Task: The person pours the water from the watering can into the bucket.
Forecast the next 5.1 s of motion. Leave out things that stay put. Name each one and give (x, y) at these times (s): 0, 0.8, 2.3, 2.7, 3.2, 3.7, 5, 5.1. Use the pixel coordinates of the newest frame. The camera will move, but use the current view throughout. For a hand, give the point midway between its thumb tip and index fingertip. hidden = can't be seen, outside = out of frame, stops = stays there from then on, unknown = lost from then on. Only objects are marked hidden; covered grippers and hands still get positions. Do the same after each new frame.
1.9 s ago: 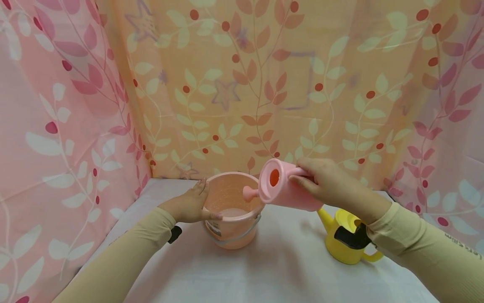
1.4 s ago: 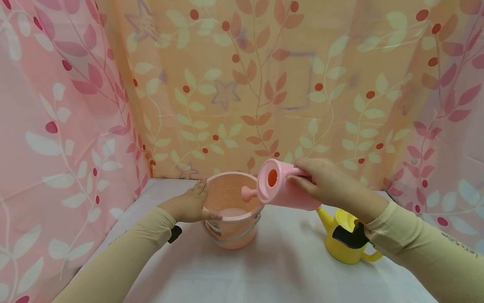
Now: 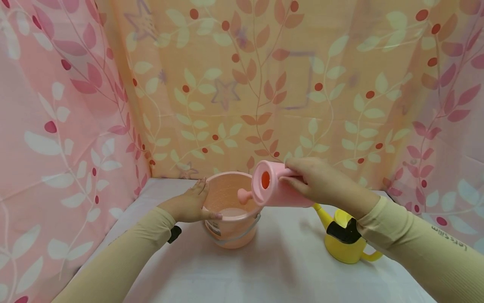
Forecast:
pink watering can: (282, 185) (282, 185) (281, 183) (281, 182) (282, 179) (281, 178) (276, 174) (275, 173)
right hand: (288, 184) (287, 184) (286, 184) (287, 184) (287, 182) (286, 179) (278, 171) (278, 170)

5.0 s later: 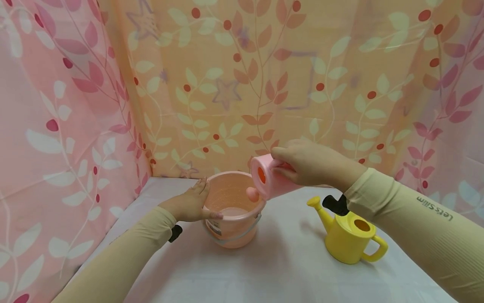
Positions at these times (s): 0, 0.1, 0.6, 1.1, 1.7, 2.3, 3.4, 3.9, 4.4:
pink watering can: (278, 174) (277, 173) (275, 173) (278, 172) (281, 172) (284, 172) (291, 173) (298, 178) (301, 182)
right hand: (280, 171) (280, 170) (277, 170) (278, 168) (283, 169) (286, 170) (293, 167) (305, 169) (310, 174)

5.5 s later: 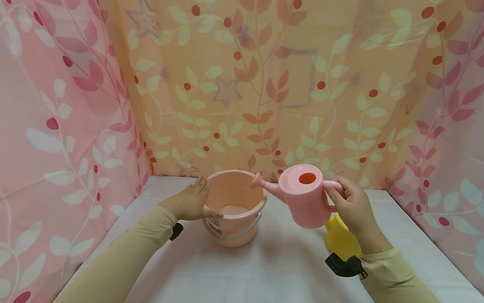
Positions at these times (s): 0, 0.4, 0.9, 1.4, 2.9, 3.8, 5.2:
pink watering can: (305, 196) (310, 202) (316, 210) (312, 216) (292, 225) (295, 230) (294, 230)
right hand: (327, 190) (334, 200) (341, 212) (335, 219) (308, 228) (309, 240) (364, 225)

